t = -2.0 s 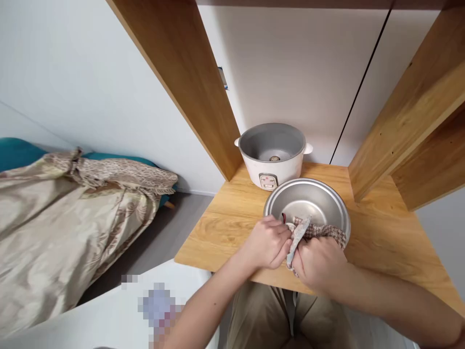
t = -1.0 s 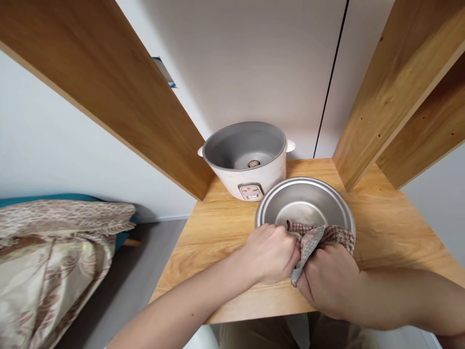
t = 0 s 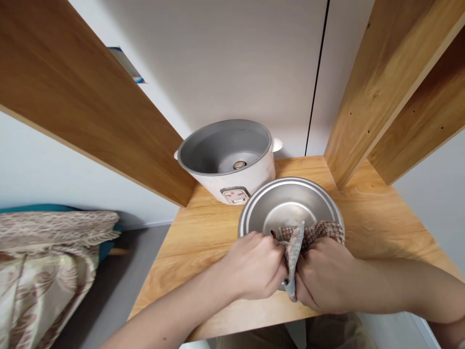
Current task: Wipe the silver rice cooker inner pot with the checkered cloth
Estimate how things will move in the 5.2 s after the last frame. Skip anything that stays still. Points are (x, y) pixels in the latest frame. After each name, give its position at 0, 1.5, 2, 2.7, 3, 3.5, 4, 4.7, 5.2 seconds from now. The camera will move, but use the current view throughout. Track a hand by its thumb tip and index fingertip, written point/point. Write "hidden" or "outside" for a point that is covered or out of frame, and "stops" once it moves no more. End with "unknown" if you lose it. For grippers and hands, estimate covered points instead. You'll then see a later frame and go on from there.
left hand: (279, 263)/(272, 267) (285, 255)/(275, 264) (285, 254)/(273, 263) (285, 251)/(272, 264) stops
right hand: (294, 282)/(308, 286) (298, 285)/(310, 286) (293, 282)/(307, 284) (294, 279)/(307, 284) (293, 275)/(300, 281) (296, 276)/(309, 280) (294, 277)/(303, 280) (295, 277)/(307, 279) (291, 274)/(301, 277)

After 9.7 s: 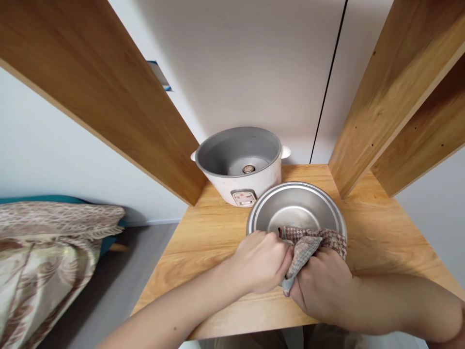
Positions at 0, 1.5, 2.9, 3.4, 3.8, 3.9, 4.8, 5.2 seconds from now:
right hand: (292, 280)/(295, 281) (299, 281)/(307, 285) (297, 278)/(304, 280) (295, 279)/(300, 282) (299, 277)/(307, 280) (298, 278)/(306, 281) (297, 276)/(303, 280) (296, 277)/(302, 279)

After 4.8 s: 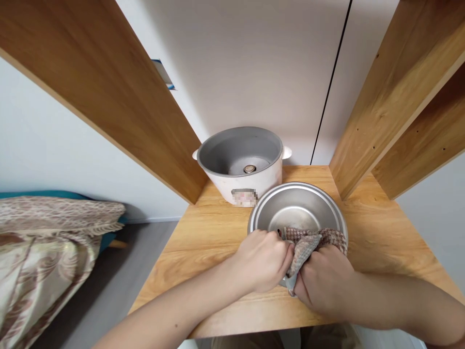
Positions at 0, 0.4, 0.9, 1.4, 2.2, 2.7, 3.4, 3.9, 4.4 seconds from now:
right hand: (296, 277)/(302, 281) (295, 278)/(301, 280) (293, 278)/(297, 278) (293, 277)/(298, 277) (282, 286)/(291, 268) (290, 274)/(292, 267) (289, 272)/(291, 268) (290, 271)/(295, 272) (290, 274)/(295, 272)

